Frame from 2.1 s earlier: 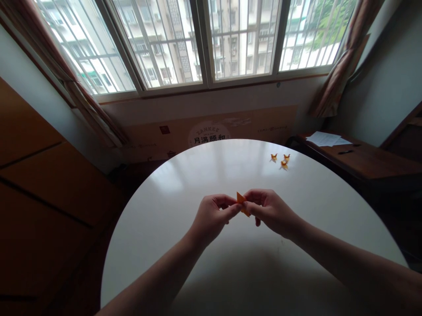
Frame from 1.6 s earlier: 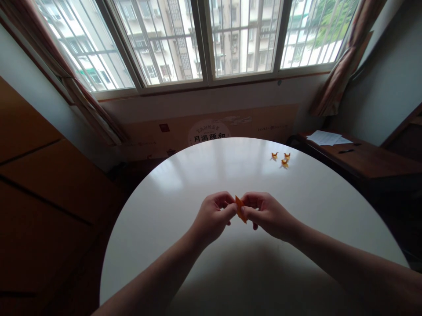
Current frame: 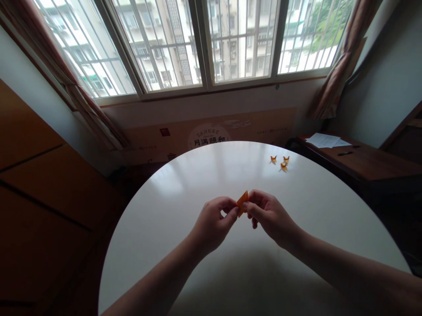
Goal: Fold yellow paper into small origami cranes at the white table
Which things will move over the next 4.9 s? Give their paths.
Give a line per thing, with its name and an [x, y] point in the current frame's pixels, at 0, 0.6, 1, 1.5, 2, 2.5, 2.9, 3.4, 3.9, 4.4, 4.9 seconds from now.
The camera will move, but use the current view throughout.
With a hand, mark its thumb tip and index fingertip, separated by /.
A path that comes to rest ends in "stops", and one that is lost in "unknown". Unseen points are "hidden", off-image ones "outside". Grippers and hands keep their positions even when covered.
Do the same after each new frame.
yellow folded origami paper: [243, 203] [239, 213] [237, 211] [237, 207] [236, 212] [240, 207] [237, 208] [237, 207] [237, 208] [242, 208] [248, 223]
left hand: [241, 210]/[243, 213] [239, 210]/[239, 212] [233, 212]/[236, 212] [234, 213]/[236, 214] [230, 219]/[233, 219] [230, 207]/[232, 208] [242, 213]/[237, 219] [240, 210]/[237, 215] [242, 210]/[240, 214] [240, 207]/[237, 209] [247, 220]/[244, 218]
right hand: [242, 205]/[244, 209] [239, 215]/[239, 218] [235, 214]/[234, 217] [240, 215]/[239, 217] [244, 220]/[244, 223] [246, 215]/[244, 217] [243, 217]/[244, 219] [245, 218]/[243, 218] [239, 208]/[242, 213] [244, 200]/[238, 211] [247, 221]/[239, 225]

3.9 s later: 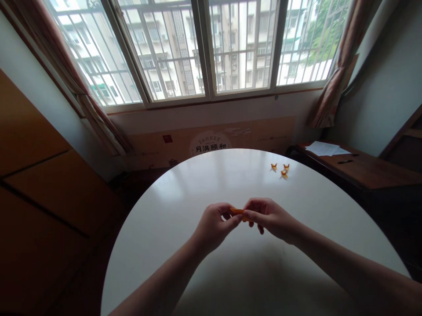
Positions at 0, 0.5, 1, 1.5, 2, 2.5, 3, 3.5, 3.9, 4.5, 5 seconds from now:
yellow folded origami paper: [240, 213] [245, 213] [251, 228] [243, 212] [242, 210] [241, 210] [246, 209] [243, 211] stops
left hand: [245, 216]/[242, 220] [243, 212]/[240, 215] [250, 224]/[247, 223] [241, 207]/[241, 212] [242, 209]/[240, 214] [240, 209]/[238, 216] [243, 210]/[246, 213] stops
right hand: [242, 214]/[244, 219] [246, 205]/[241, 216] [250, 226]/[242, 230] [242, 215]/[243, 218] [240, 213]/[239, 214] [239, 213]/[239, 216] [243, 209]/[243, 214] [241, 214]/[242, 217] stops

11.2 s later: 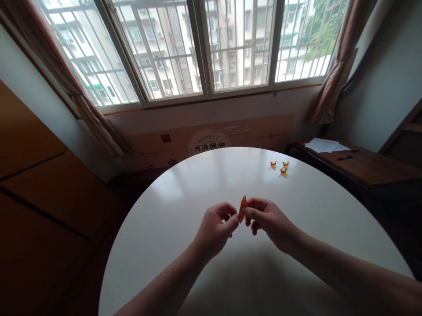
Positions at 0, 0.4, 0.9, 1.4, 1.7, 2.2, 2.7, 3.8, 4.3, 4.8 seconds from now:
yellow folded origami paper: [242, 209] [242, 209] [241, 210] [241, 212] [241, 212] [241, 214] [240, 216] [240, 219] [238, 213] [240, 211]
right hand: [241, 211]/[241, 214] [239, 211]/[240, 215] [240, 212]/[241, 216] [239, 214]/[239, 217] [239, 215]/[239, 218] [240, 217]/[239, 220] [238, 218]/[239, 222] [239, 222]/[238, 224] [235, 223]/[236, 223] [240, 210]/[243, 212]

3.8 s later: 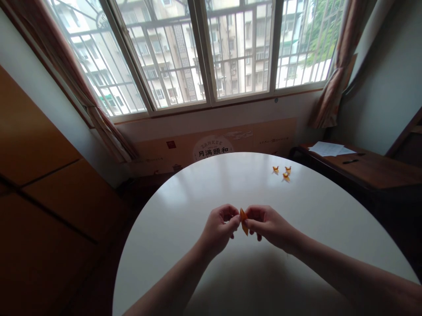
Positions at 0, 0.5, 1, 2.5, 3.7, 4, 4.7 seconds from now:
yellow folded origami paper: [244, 221] [241, 216] [243, 213] stops
right hand: [242, 224]/[242, 226] [239, 225]/[240, 225] [244, 213]/[246, 214] [243, 215]/[244, 219] [241, 219]/[243, 221] [241, 219]/[240, 220] [243, 214]/[244, 220]

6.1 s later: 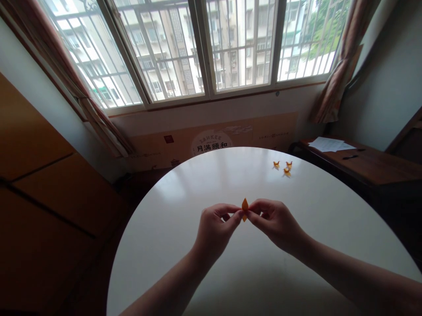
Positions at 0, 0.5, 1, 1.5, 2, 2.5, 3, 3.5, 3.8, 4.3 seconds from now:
yellow folded origami paper: [245, 210] [245, 210] [244, 211] [244, 211] [247, 210] [247, 209] [246, 213] [248, 218] stops
right hand: [244, 216]/[243, 218] [244, 214]/[244, 219] [243, 214]/[244, 220] [244, 213]/[243, 216] [245, 209]/[245, 214] [245, 210]/[245, 214] [244, 216]/[245, 219] [244, 219]/[245, 224] stops

